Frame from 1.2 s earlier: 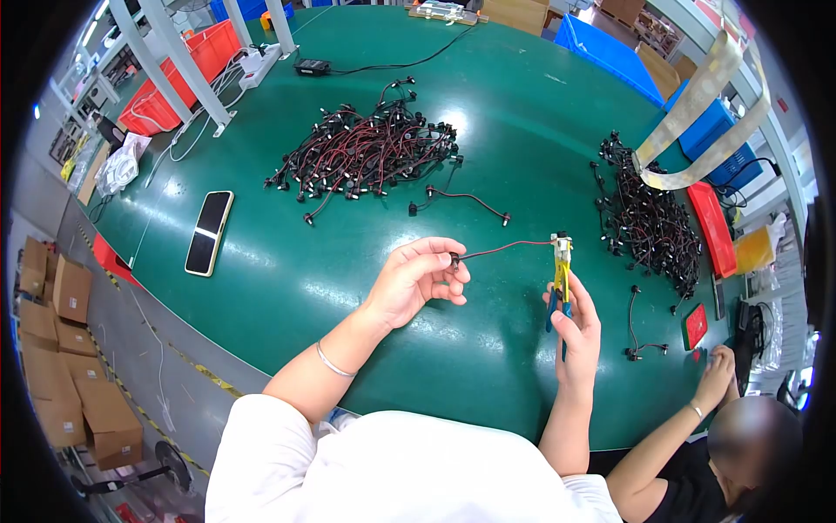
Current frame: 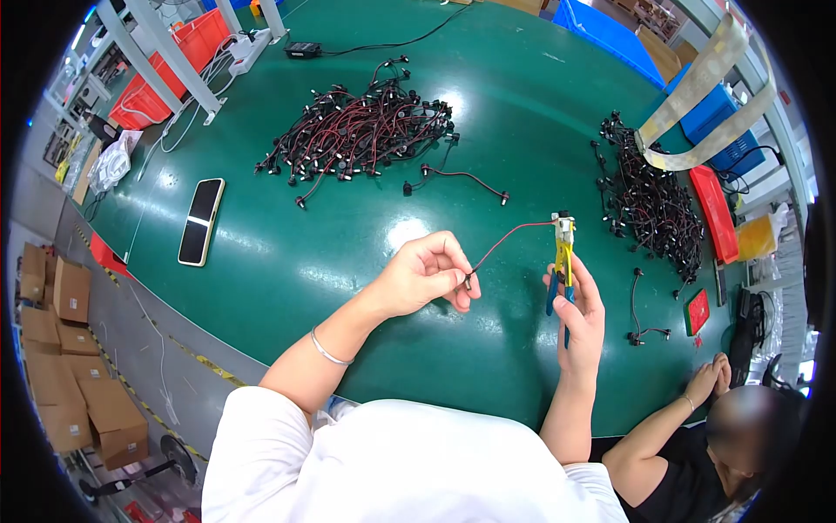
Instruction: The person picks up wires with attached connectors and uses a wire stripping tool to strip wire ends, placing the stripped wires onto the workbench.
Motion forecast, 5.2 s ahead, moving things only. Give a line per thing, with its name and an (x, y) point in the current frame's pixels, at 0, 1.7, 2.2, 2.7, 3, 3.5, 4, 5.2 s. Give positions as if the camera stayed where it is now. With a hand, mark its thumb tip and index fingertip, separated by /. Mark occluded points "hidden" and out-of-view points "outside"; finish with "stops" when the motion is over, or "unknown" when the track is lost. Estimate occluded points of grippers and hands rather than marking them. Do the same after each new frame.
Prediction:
yellow and blue wire stripper: (563, 261) (565, 261) (565, 262) (564, 263) (565, 262) (568, 258) (547, 273) (518, 297)
red-black wire with connectors: (507, 235) (513, 242) (513, 242) (513, 244) (515, 247) (518, 239) (459, 174) hidden
left hand: (459, 274)/(464, 267) (458, 276)/(465, 274) (457, 278)/(464, 278) (461, 285)/(463, 283) (462, 285)/(465, 281) (458, 273)/(461, 269) (423, 205)/(417, 192) (455, 196)/(464, 151)
right hand: (556, 299)/(568, 254) (558, 298)/(569, 254) (557, 299)/(569, 254) (555, 301)/(568, 255) (557, 300)/(570, 254) (556, 300)/(570, 256) (539, 307)/(554, 263) (589, 295)/(613, 277)

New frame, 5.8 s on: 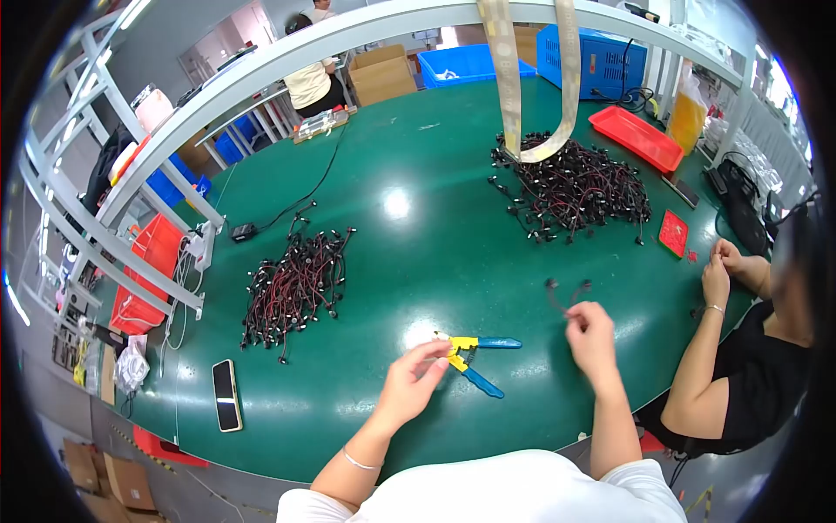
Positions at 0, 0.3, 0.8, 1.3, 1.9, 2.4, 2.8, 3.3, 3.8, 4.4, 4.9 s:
yellow and blue wire stripper: (466, 356) (466, 356) (463, 343) (502, 298) (482, 318) (456, 356) stops
red-black wire with connectors: (575, 302) (433, 351) (397, 339) (426, 373) (455, 352) (403, 344) (403, 345) (400, 350) (410, 378) (410, 372) (407, 387)
red-black wire with connectors: (558, 306) (427, 346) (386, 331) (396, 335) stops
left hand: (441, 363)/(442, 338) (430, 346)/(436, 328) (398, 341)/(399, 327) (410, 345)/(408, 332) (449, 360)/(451, 342) (403, 345)/(400, 323) (398, 348)/(399, 324) (402, 348)/(399, 326) (402, 347)/(407, 336) (395, 341)/(399, 331) (409, 351)/(419, 339)
right hand: (575, 320)/(572, 314) (450, 391)/(441, 382) (477, 366)/(474, 330) (522, 296)/(496, 296) (493, 331)/(476, 314) (469, 381)/(451, 341) (465, 388)/(446, 351) (465, 387)/(445, 349) (467, 387)/(446, 353) (478, 384)/(449, 349) (484, 389)/(449, 352)

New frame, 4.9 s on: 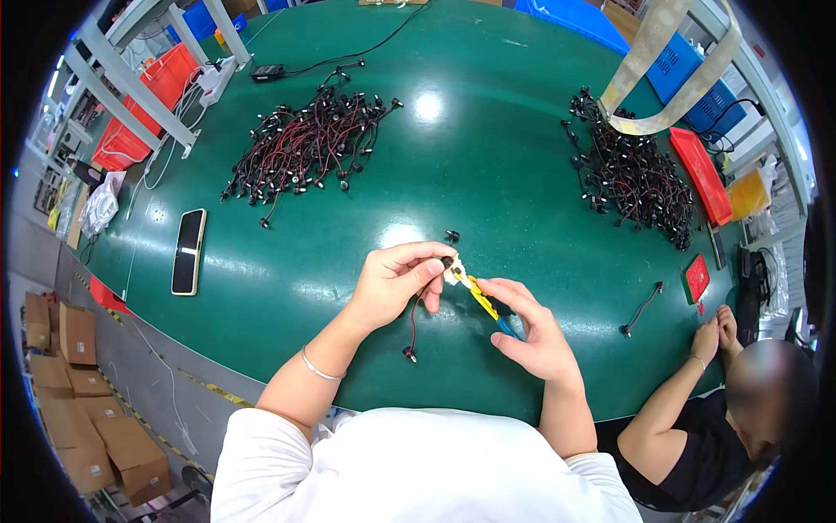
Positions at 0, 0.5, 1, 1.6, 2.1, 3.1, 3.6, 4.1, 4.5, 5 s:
yellow and blue wire stripper: (482, 298) (489, 291) (554, 253) (495, 295) (492, 304) (483, 308) (505, 284) (512, 271) (514, 267) (499, 272)
red-black wire with connectors: (415, 307) (427, 310) (493, 238) (457, 209) (482, 236) (470, 244) (393, 127) hidden hidden hidden
red-black wire with connectors: (452, 241) (452, 241) (452, 241) (452, 241) (452, 241) (452, 241) (452, 241) (497, 251) (536, 288) (549, 309)
left hand: (436, 265)/(452, 254) (442, 264)/(460, 254) (446, 269)/(465, 272) (437, 264)/(445, 249) (443, 283)/(452, 265) (434, 281)/(447, 267) (436, 235)/(434, 210) (447, 239)/(448, 231) (462, 271)/(468, 253) (472, 293)/(477, 280)
right hand: (500, 341)/(482, 285) (502, 339)/(485, 282) (552, 296)/(556, 240) (512, 338)/(495, 281) (510, 345)/(488, 293) (503, 349)/(480, 296) (516, 327)/(505, 273) (514, 308)/(515, 257) (514, 305)/(516, 257) (503, 306)/(513, 262)

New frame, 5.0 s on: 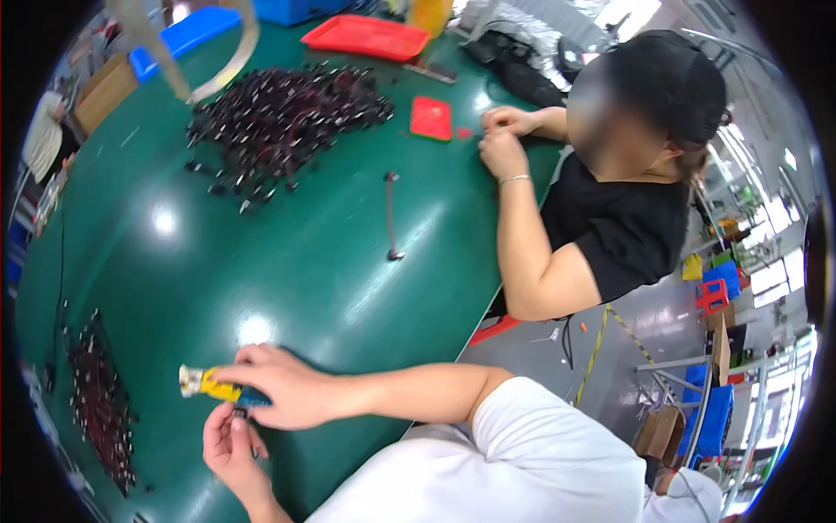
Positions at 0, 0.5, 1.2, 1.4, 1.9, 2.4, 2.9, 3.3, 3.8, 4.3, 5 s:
yellow and blue wire stripper: (222, 388) (220, 395) (217, 397) (222, 401) (231, 407) (232, 416) (236, 418) (226, 376) (232, 316) (237, 400) (243, 412)
red-black wire with connectors: (240, 414) (206, 442) (211, 426) (219, 455) (185, 467) (170, 499) (168, 503) (166, 456) (154, 402) (120, 444) (142, 433)
left hand: (234, 417)/(228, 402) (247, 429)/(232, 406) (235, 421)/(224, 409) (196, 427)/(186, 409) (174, 430)/(168, 411) (182, 432)/(179, 415) (185, 433)/(185, 418) (181, 423)/(191, 402) (201, 424)/(211, 408) (178, 425)/(174, 409) (204, 429)/(195, 416)
right hand: (257, 400)/(221, 368) (254, 415)/(214, 385) (255, 417)/(216, 386) (257, 419)/(219, 387) (270, 421)/(223, 397) (271, 432)/(222, 408) (274, 435)/(224, 412) (264, 404)/(219, 369) (257, 347)/(230, 302) (277, 417)/(230, 391) (283, 426)/(233, 404)

